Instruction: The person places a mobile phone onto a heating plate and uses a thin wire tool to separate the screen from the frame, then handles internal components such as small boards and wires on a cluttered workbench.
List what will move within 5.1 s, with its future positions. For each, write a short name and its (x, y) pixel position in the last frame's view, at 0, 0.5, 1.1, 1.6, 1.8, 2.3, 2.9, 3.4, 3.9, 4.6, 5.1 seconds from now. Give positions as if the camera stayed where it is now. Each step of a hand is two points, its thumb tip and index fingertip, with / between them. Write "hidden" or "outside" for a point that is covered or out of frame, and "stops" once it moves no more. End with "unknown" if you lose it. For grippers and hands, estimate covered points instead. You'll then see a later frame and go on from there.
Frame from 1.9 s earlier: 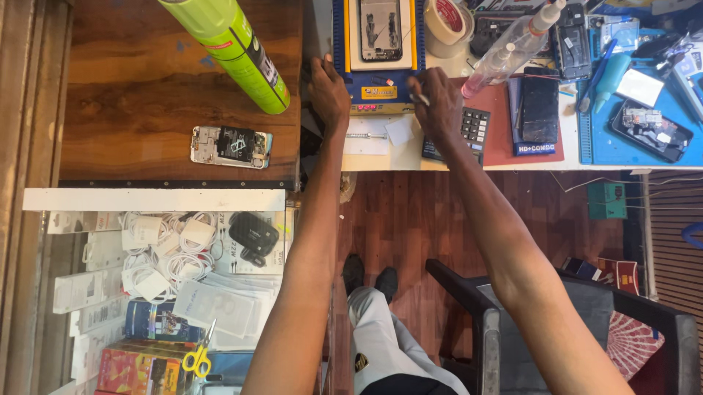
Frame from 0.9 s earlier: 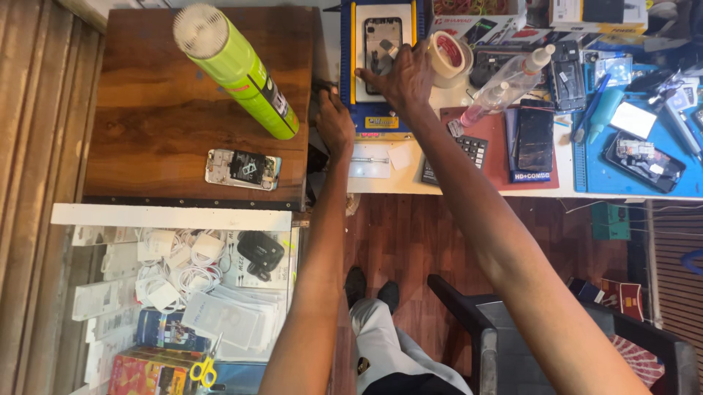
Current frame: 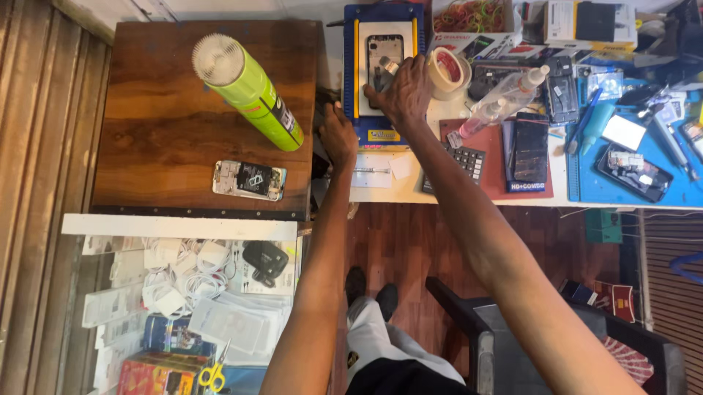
thin metal pry tool: (391, 67) (393, 71) (409, 74) (409, 74) (403, 78) (410, 79) (409, 77) (417, 77) (413, 96) (416, 86) (426, 83)
left hand: (338, 100)/(339, 107) (341, 59)/(340, 68) (371, 71)/(363, 64) (369, 73)/(363, 75) (364, 80)/(362, 78) (366, 75)/(364, 72) (367, 79)/(362, 74) (370, 85)/(373, 83) (378, 99)/(379, 95) (375, 94)/(369, 83) (390, 101)/(391, 94)
right hand: (368, 90)/(406, 70) (369, 90)/(407, 67) (404, 80)/(411, 70) (403, 79)/(404, 82) (396, 86)/(409, 84) (401, 87)/(407, 86) (400, 85)/(405, 84) (417, 82)/(414, 76) (404, 99)/(402, 93) (411, 97)/(404, 86) (402, 96)/(407, 89)

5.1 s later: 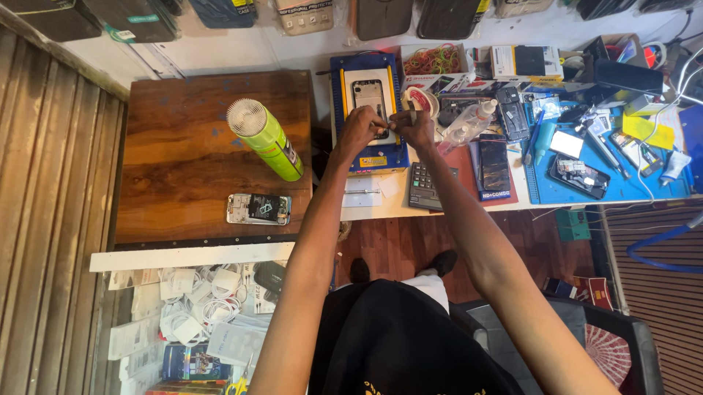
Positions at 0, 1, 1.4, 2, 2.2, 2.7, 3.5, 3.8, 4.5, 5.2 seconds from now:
thin metal pry tool: (411, 113) (408, 109) (409, 108) (407, 112) (406, 113) (409, 108) (403, 107) (403, 107) (403, 108) (404, 98)

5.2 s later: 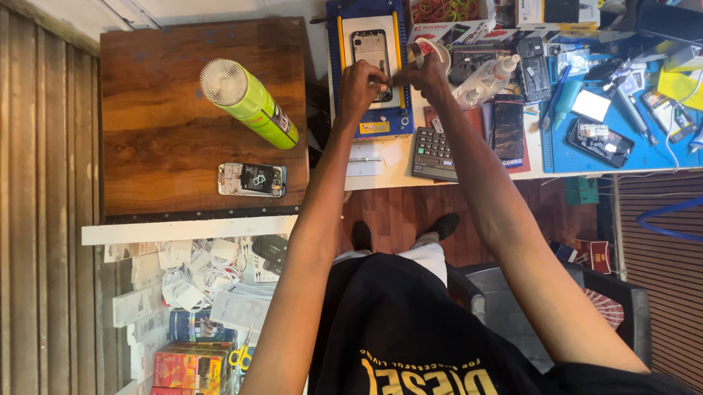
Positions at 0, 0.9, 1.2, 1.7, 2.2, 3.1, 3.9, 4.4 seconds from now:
thin metal pry tool: (416, 56) (413, 47) (414, 42) (417, 35) (409, 41) (397, 32) stops
left hand: (388, 88)/(383, 79) (386, 89)/(370, 80) (386, 93)/(368, 81) (390, 94)/(369, 81) (378, 79)/(369, 76) (389, 89)/(392, 82) (377, 88)/(388, 86) (375, 88)/(386, 87)
right hand: (398, 79)/(399, 77) (392, 67)/(399, 66) (391, 63)/(408, 57) (392, 54)/(404, 49) (396, 45)/(391, 43) (398, 46)/(393, 42) (390, 44)/(387, 41) (390, 45)/(397, 30)

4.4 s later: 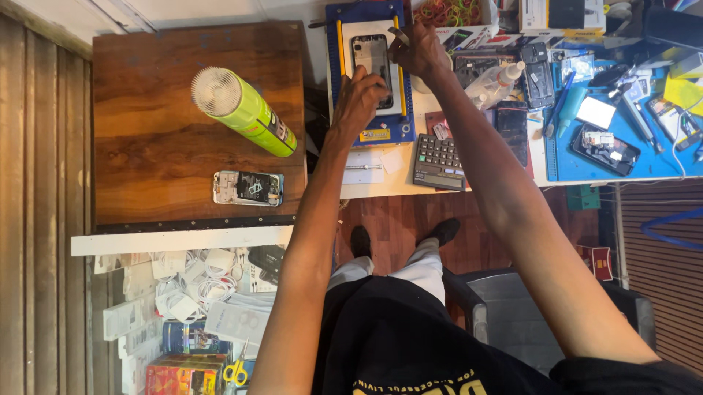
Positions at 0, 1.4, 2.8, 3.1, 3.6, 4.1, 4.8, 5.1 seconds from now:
thin metal pry tool: (399, 35) (414, 48) (413, 59) (411, 60) (403, 66) (391, 85) (392, 80) (399, 82)
left hand: (377, 95)/(388, 94) (385, 87)/(389, 82) (383, 64)/(384, 59) (380, 68)/(387, 58) (350, 81)/(354, 76) (355, 85)/(357, 80) (357, 82)/(358, 89) (354, 85)/(355, 90)
right hand: (393, 51)/(400, 36) (400, 67)/(405, 60) (389, 77)/(399, 67) (394, 77)/(399, 67) (396, 78)/(398, 74) (396, 88)/(400, 80) (394, 84)/(403, 83) (392, 89)/(408, 82)

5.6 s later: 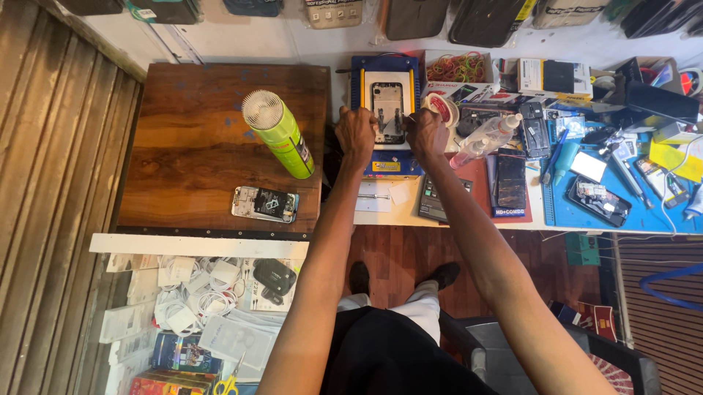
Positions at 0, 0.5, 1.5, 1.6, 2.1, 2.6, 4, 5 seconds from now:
thin metal pry tool: (409, 118) (407, 121) (407, 121) (407, 121) (406, 122) (405, 121) (427, 138) hidden
left hand: (375, 123)/(372, 121) (374, 125)/(370, 122) (376, 126)/(371, 124) (376, 126)/(371, 123) (375, 126)/(370, 124) (373, 125)/(370, 123) (360, 133)/(354, 133) (474, 280)/(483, 268)
right hand: (404, 123)/(415, 119) (403, 124)/(414, 119) (402, 126)/(413, 122) (402, 126)/(413, 122) (401, 125)/(413, 121) (402, 125)/(413, 120) (415, 139)/(424, 136) (432, 255)/(434, 264)

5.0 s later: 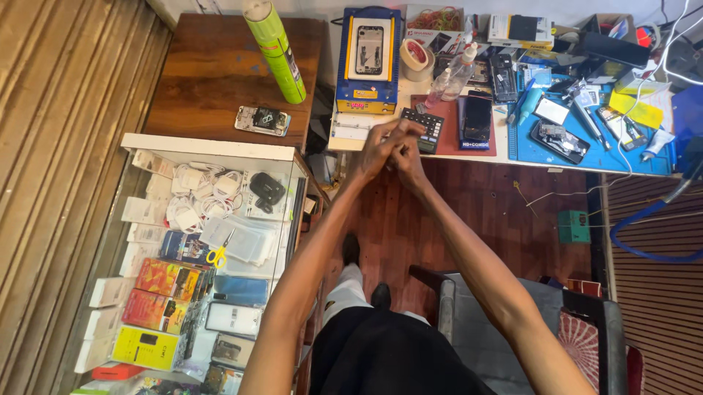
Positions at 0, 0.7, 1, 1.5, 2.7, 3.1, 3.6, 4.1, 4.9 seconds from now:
lime green spray can: (276, 52) (276, 52) (276, 52) (276, 52) (130, 79) (137, 110) (124, 120) (124, 120) hidden
thin metal pry tool: hidden hidden hidden hidden hidden (152, 89) (173, 69) (368, 76) (609, 84)
left hand: (404, 125)/(420, 132) (508, 171)/(471, 156) (481, 37)/(483, 72) outside (167, 100)/(149, 100) (183, 123)/(143, 118) (158, 129)/(119, 141) outside/(369, 21) (540, 80)/(547, 70)
right hand: (391, 145)/(393, 157) (462, 151)/(445, 123) (436, 81)/(431, 72) outside/(371, 4) (133, 93)/(123, 52) (142, 121)/(123, 79) (166, 101)/(157, 64) outside/(368, 2) (600, 97)/(601, 87)

